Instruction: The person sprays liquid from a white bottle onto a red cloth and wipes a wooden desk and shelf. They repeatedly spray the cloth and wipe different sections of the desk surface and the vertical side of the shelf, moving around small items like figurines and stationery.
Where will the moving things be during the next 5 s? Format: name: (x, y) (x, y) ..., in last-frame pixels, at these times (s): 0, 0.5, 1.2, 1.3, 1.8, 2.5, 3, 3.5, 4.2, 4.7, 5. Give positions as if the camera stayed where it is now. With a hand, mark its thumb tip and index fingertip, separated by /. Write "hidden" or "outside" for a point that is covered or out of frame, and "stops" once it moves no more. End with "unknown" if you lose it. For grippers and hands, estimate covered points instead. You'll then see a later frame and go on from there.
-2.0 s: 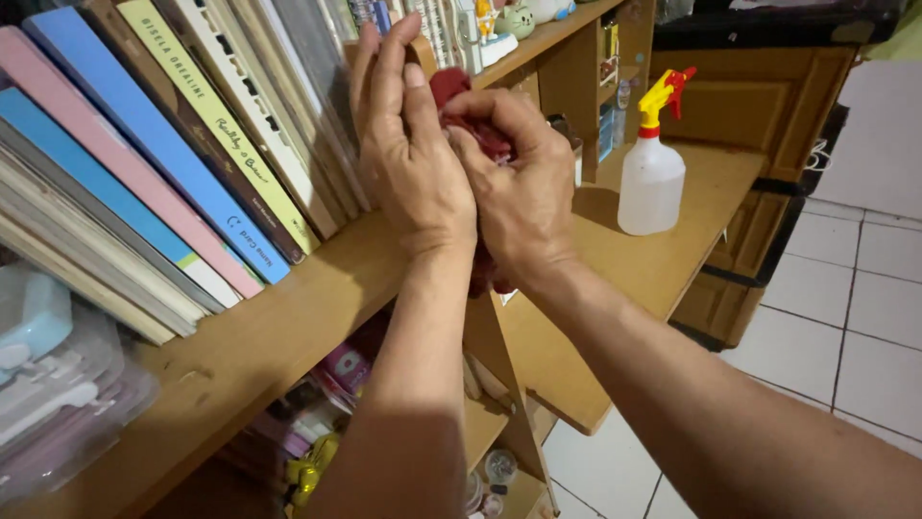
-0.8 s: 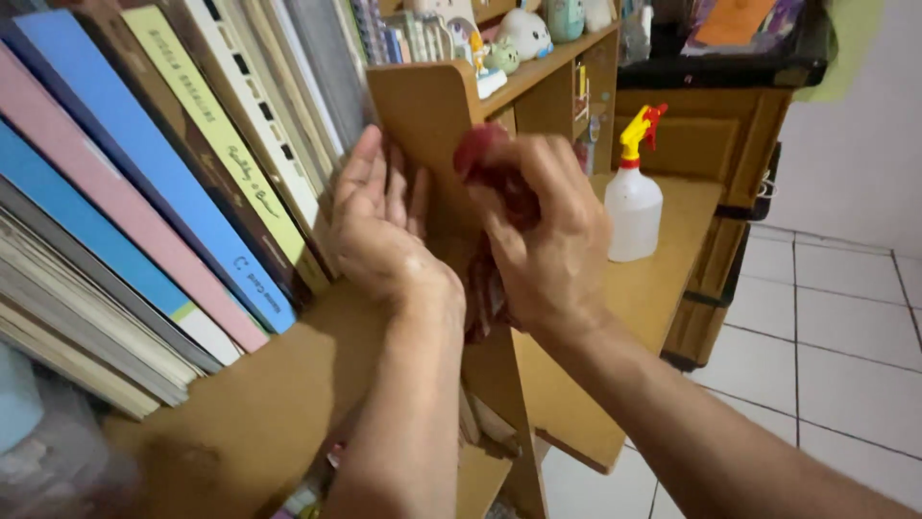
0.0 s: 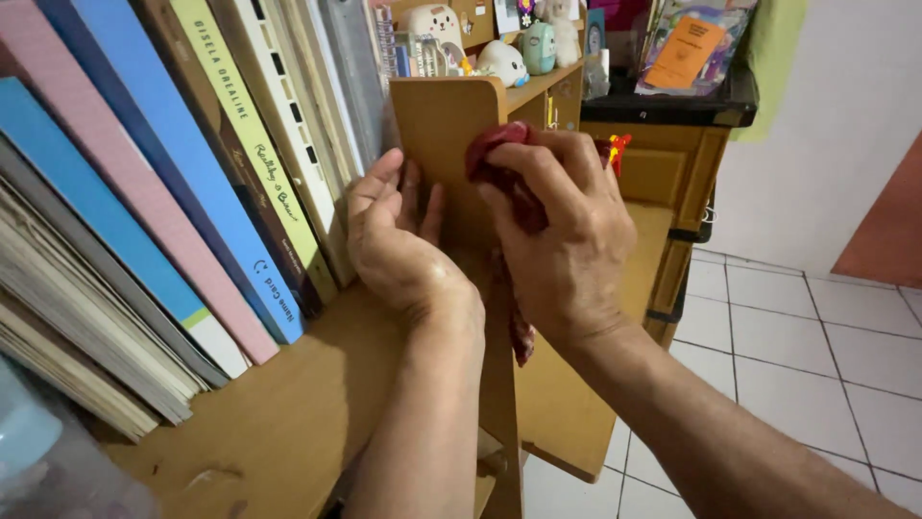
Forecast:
dark red cloth: (511, 180) (502, 208) (513, 189) (502, 216) (502, 180) (476, 161) (479, 188) (449, 161) (472, 163) (447, 190) (467, 240)
left hand: (385, 195)/(386, 158) (391, 197)/(396, 158) (405, 198)/(407, 156) (406, 203)/(410, 168) (459, 175)/(466, 149) (426, 144)/(426, 119) (459, 174)/(443, 160) (421, 155)/(410, 128) (454, 169)/(441, 146) (422, 185)/(415, 169) (436, 220)/(438, 225)
right hand: (484, 197)/(498, 165) (493, 221)/(491, 203) (495, 207)/(493, 190) (492, 214)/(490, 197) (465, 212)/(520, 131) (527, 301)/(510, 183) (524, 313)/(505, 220) (477, 286)/(474, 199) (485, 297)/(498, 216) (477, 292)/(466, 219) (506, 330)/(481, 249)

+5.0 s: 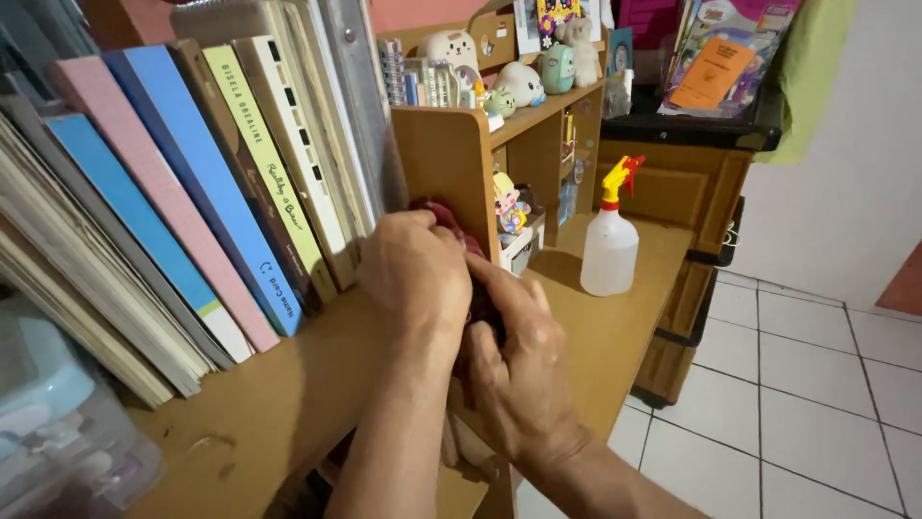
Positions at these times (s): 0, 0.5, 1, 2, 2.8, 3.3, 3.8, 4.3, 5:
dark red cloth: (461, 242) (469, 188) (465, 234) (468, 216) (493, 323) (515, 210) (475, 223) (470, 216) (479, 223)
left hand: (436, 222)/(439, 226) (454, 185)/(450, 181) (435, 212)/(433, 217) (430, 188)/(427, 198) (470, 225)/(452, 246) (492, 178)/(480, 178) (453, 115)/(448, 104) (427, 120)/(442, 106) (437, 150)/(419, 114)
right hand: (486, 327)/(469, 252) (475, 300)/(489, 228) (490, 317)/(470, 249) (500, 303)/(478, 221) (494, 239)/(486, 238) (476, 231)/(490, 187) (462, 197)/(482, 175) (469, 192)/(472, 167) (480, 187)/(484, 162)

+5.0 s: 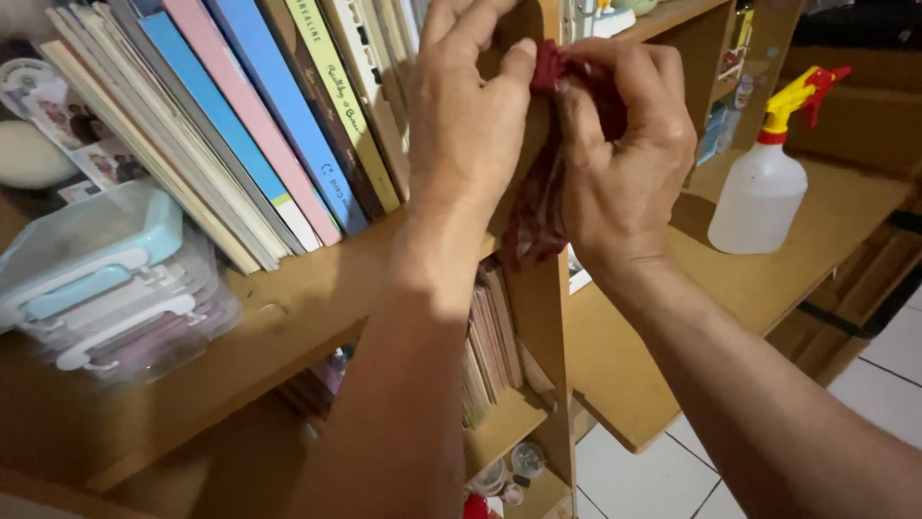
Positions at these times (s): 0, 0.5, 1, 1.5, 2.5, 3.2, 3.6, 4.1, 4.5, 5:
dark red cloth: (562, 123) (558, 129) (570, 149) (582, 176) (581, 205) (560, 241) (553, 260) (527, 280) (539, 276) (499, 268)
left hand: (528, 36)/outside (535, 48)/(512, 4) (538, 100)/(498, 27) (547, 113)/(496, 32) (559, 136)/(498, 38) (505, 155)/(500, 127) (488, 259)/(519, 290) (444, 246)/(481, 238) (451, 245)/(477, 243) (356, 272)/(441, 253)
right hand: (568, 79)/(575, 47) (570, 86)/(582, 73) (580, 112)/(587, 100) (587, 139)/(597, 130) (576, 179)/(589, 168) (559, 219)/(574, 210) (545, 246)/(559, 234) (533, 266)/(547, 251) (536, 263)/(551, 250) (469, 264)/(497, 254)

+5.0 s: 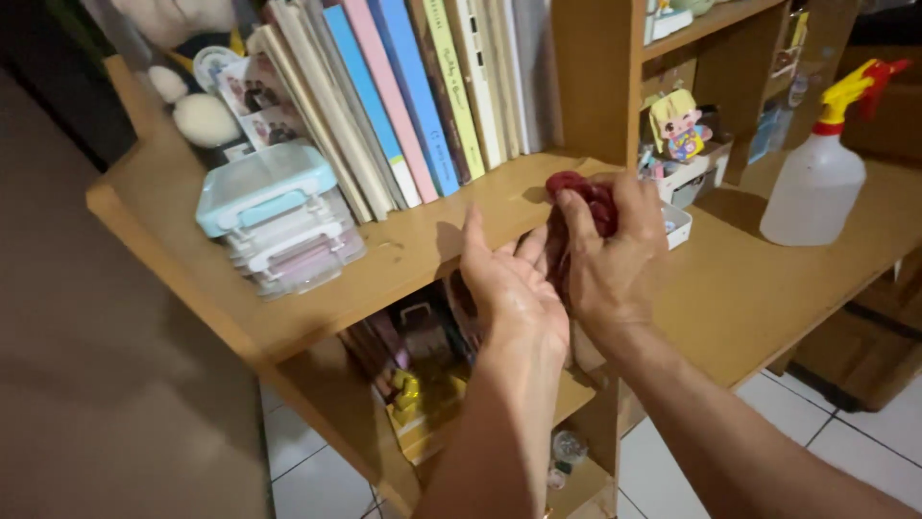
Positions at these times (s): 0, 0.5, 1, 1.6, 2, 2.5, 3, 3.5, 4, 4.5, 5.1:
dark red cloth: (583, 205) (551, 227) (561, 226) (548, 229) (518, 246) (527, 247) (506, 252) (465, 268) (452, 278) (428, 300) (393, 315)
left hand: (467, 211)/(523, 210) (446, 208)/(518, 204) (449, 207)/(515, 200) (439, 212)/(519, 213) (419, 226)/(494, 221) (413, 230)/(494, 227) (399, 234)/(484, 224) (376, 246)/(466, 234) (340, 277)/(433, 252) (329, 297)/(419, 264) (309, 315)/(379, 278)
right hand: (561, 200)/(581, 195) (554, 209)/(560, 197) (551, 221)/(561, 212) (534, 220)/(552, 212) (513, 234)/(533, 224) (502, 235)/(528, 240) (489, 236)/(508, 239) (454, 252)/(474, 251) (428, 268)/(448, 266) (408, 286)/(429, 283) (370, 305)/(390, 300)

